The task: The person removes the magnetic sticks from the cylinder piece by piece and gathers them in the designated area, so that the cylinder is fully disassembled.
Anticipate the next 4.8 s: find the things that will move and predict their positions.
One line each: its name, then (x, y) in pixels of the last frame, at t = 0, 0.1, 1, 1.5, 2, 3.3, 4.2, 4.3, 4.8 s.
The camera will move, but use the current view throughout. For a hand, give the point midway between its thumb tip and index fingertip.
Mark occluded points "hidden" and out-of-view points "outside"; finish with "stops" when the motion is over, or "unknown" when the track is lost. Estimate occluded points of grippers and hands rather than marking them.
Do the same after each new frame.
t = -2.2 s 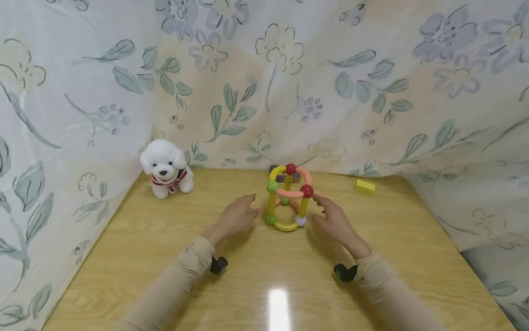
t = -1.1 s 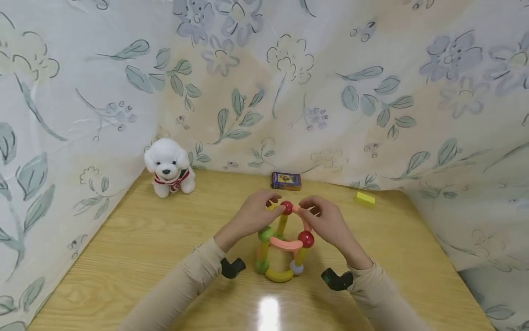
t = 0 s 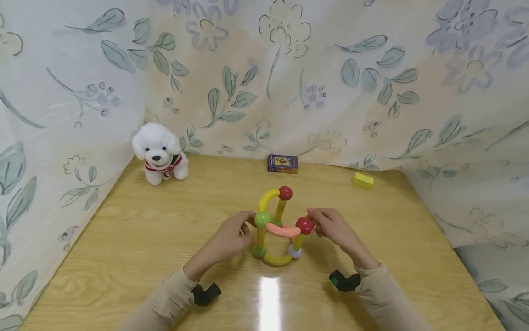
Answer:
magnetic stick-and-ball cylinder frame: (280, 230) (281, 230) (280, 214) (280, 214) (280, 212) (280, 216) (273, 216) stops
yellow curved magnetic stick: (268, 196) (268, 196) (283, 178) (282, 177) (282, 175) (298, 187) stops
red magnetic ball: (285, 193) (285, 192) (300, 188) (300, 188) (298, 186) (304, 207) (298, 211) stops
yellow straight magnetic stick: (280, 210) (280, 210) (294, 200) (293, 200) (291, 201) (296, 219) (292, 224) stops
pink curved magnetic stick: (283, 231) (283, 231) (269, 206) (265, 197) (260, 188) (264, 188) (263, 184) stops
green magnetic ball: (262, 219) (262, 219) (264, 185) (264, 184) (263, 182) (280, 181) stops
left hand: (258, 228) (263, 239) (270, 203) (285, 214) (282, 212) (264, 229) (256, 222) (257, 221) (260, 187)
right hand: (309, 218) (310, 221) (291, 216) (286, 217) (341, 212) (293, 222) (290, 230) (290, 230) (311, 190)

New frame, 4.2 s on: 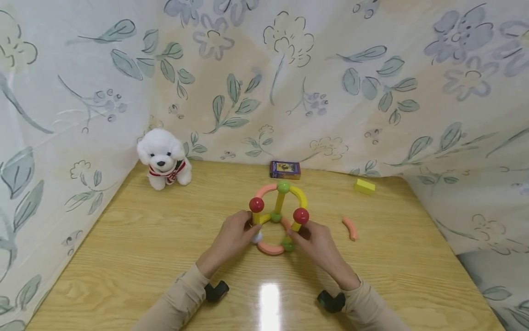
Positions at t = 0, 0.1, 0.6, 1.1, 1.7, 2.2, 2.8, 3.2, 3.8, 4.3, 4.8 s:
yellow curved magnetic stick: (299, 195) (300, 194) (301, 195) (302, 199) (302, 202) (304, 204) (306, 207) (308, 210) hidden hidden (359, 228)
left hand: (260, 227) (261, 226) (264, 191) (285, 192) (286, 191) (297, 205) (303, 215) stops
right hand: (293, 236) (294, 235) (314, 195) (293, 188) (298, 195) (301, 199) (304, 210) (305, 205) (356, 214) (349, 210) (293, 227)

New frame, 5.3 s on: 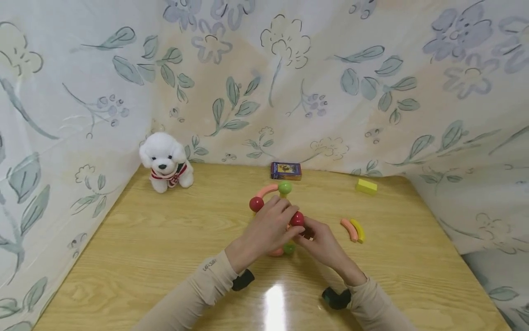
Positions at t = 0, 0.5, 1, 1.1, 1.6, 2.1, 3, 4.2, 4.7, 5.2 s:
red magnetic ball: (297, 219) (299, 218) (299, 218) (299, 218) (297, 218) (299, 213) (321, 193) (323, 197) stops
yellow straight magnetic stick: hidden hidden hidden hidden (293, 233) (292, 229) (290, 230) (289, 228) (362, 209) (366, 219)
left hand: (302, 221) (304, 221) (304, 223) (305, 221) (260, 196) (262, 202) stops
right hand: (292, 231) (294, 230) (295, 226) (296, 225) (295, 221) (295, 218) (324, 196) (285, 237) (369, 215) (367, 213)

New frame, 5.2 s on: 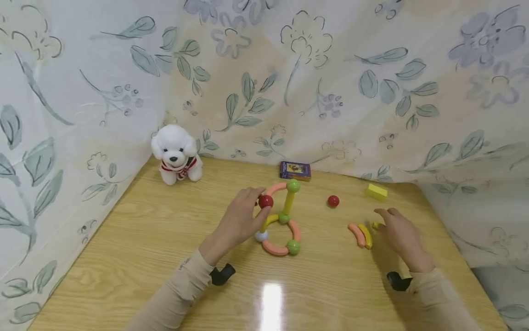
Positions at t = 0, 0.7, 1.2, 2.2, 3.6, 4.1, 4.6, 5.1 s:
magnetic stick-and-ball cylinder frame: (279, 223) (284, 229) (287, 237) stops
yellow straight magnetic stick: (376, 225) (391, 230) stops
pink curved magnetic stick: (276, 187) (288, 190) (298, 199) (296, 203) stops
green magnetic ball: (293, 186) (304, 192) (317, 206) (315, 211) (310, 210) (313, 213) stops
left hand: (270, 202) (272, 222) (275, 224) (281, 202) (282, 204) (289, 206) (289, 208) (295, 204)
right hand: (377, 219) (301, 251) unknown

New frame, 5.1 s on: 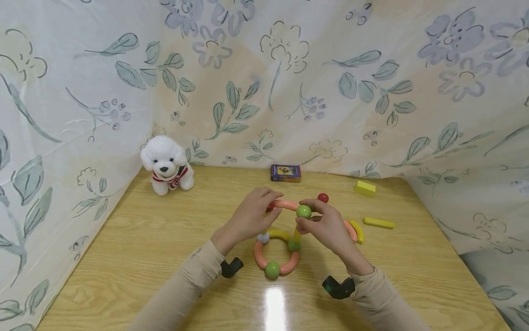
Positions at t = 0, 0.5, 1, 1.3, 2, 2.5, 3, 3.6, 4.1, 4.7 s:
magnetic stick-and-ball cylinder frame: (279, 241) (279, 243) (280, 245) (279, 245) (279, 248) (279, 249) (280, 251) stops
pink curved magnetic stick: (286, 204) (295, 208) (287, 211) (282, 212) (270, 215) hidden hidden hidden hidden hidden
left hand: (286, 205) (294, 209) (288, 211) (287, 214) (276, 215) (271, 218) (271, 222) (271, 227) (273, 229) (272, 231)
right hand: (300, 213) (298, 214) (299, 214) (299, 213) (297, 212) (303, 214) (305, 209) (305, 226) (302, 223) (298, 216)

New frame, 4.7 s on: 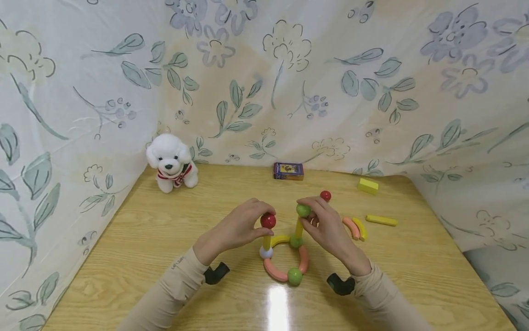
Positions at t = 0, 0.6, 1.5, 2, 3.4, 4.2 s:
green magnetic ball: (303, 210) (302, 209) (283, 187) (290, 187) (278, 193) (281, 185)
right hand: (301, 212) (300, 245) (301, 257) (299, 201) (280, 189) (279, 190)

